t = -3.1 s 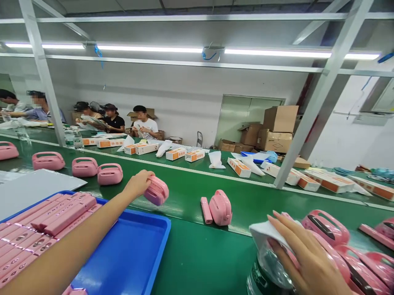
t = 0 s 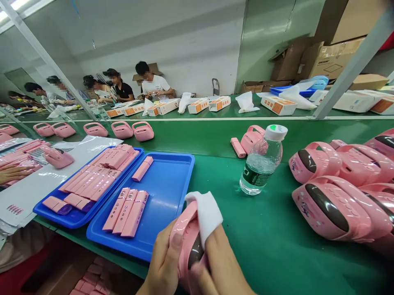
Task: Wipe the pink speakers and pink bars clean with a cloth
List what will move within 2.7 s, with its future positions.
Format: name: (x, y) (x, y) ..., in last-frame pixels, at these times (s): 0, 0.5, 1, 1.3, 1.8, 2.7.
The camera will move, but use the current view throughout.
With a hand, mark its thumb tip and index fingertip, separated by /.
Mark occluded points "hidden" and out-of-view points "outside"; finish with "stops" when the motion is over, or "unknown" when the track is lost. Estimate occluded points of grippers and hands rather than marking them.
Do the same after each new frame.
pink speaker with handle: (190, 244) (197, 241) (201, 246) (201, 258) stops
white cloth: (207, 213) (200, 191) (200, 199) (195, 213) (213, 199) (195, 209)
left hand: (183, 230)/(194, 215) (184, 225)/(202, 213) (188, 231)/(207, 218) (217, 274)/(216, 239) (205, 265)/(217, 252) (205, 271)/(218, 260)
right hand: (190, 269)/(195, 213) (197, 247)/(208, 199) (209, 201)/(196, 204) (190, 224)/(202, 232) (214, 198)/(200, 207) (205, 241)/(194, 209)

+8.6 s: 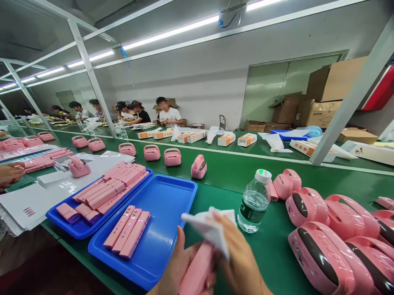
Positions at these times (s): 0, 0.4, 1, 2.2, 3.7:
pink bar: (197, 269) (207, 262) (201, 246) (204, 244) (213, 244)
white cloth: (211, 227) (215, 219) (245, 250) (253, 252) (199, 249)
left hand: (197, 234)/(220, 262) (207, 242)/(219, 252) (209, 258)/(209, 250) (209, 231)/(215, 248) (198, 252)/(206, 267)
right hand: (215, 248)/(205, 229) (215, 257)/(209, 227) (259, 246)/(246, 251) (258, 244)/(259, 271) (208, 288)/(196, 273)

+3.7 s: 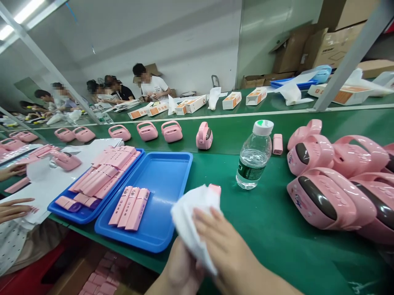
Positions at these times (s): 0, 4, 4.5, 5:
pink speaker with handle: hidden (200, 216) (199, 206) (189, 211)
white cloth: (192, 217) (225, 189) (214, 185) (205, 196)
right hand: (204, 251)/(191, 239) (222, 202)/(212, 188) (211, 216)/(198, 192) (203, 216)/(195, 195)

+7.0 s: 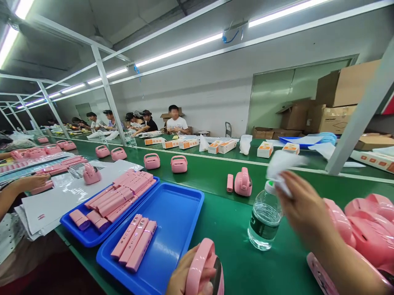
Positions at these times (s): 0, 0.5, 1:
pink speaker with handle: hidden (205, 294) (200, 284)
white cloth: (282, 168) (292, 177) (301, 185)
clear plastic bottle with green label: (265, 217) (258, 211) (252, 206)

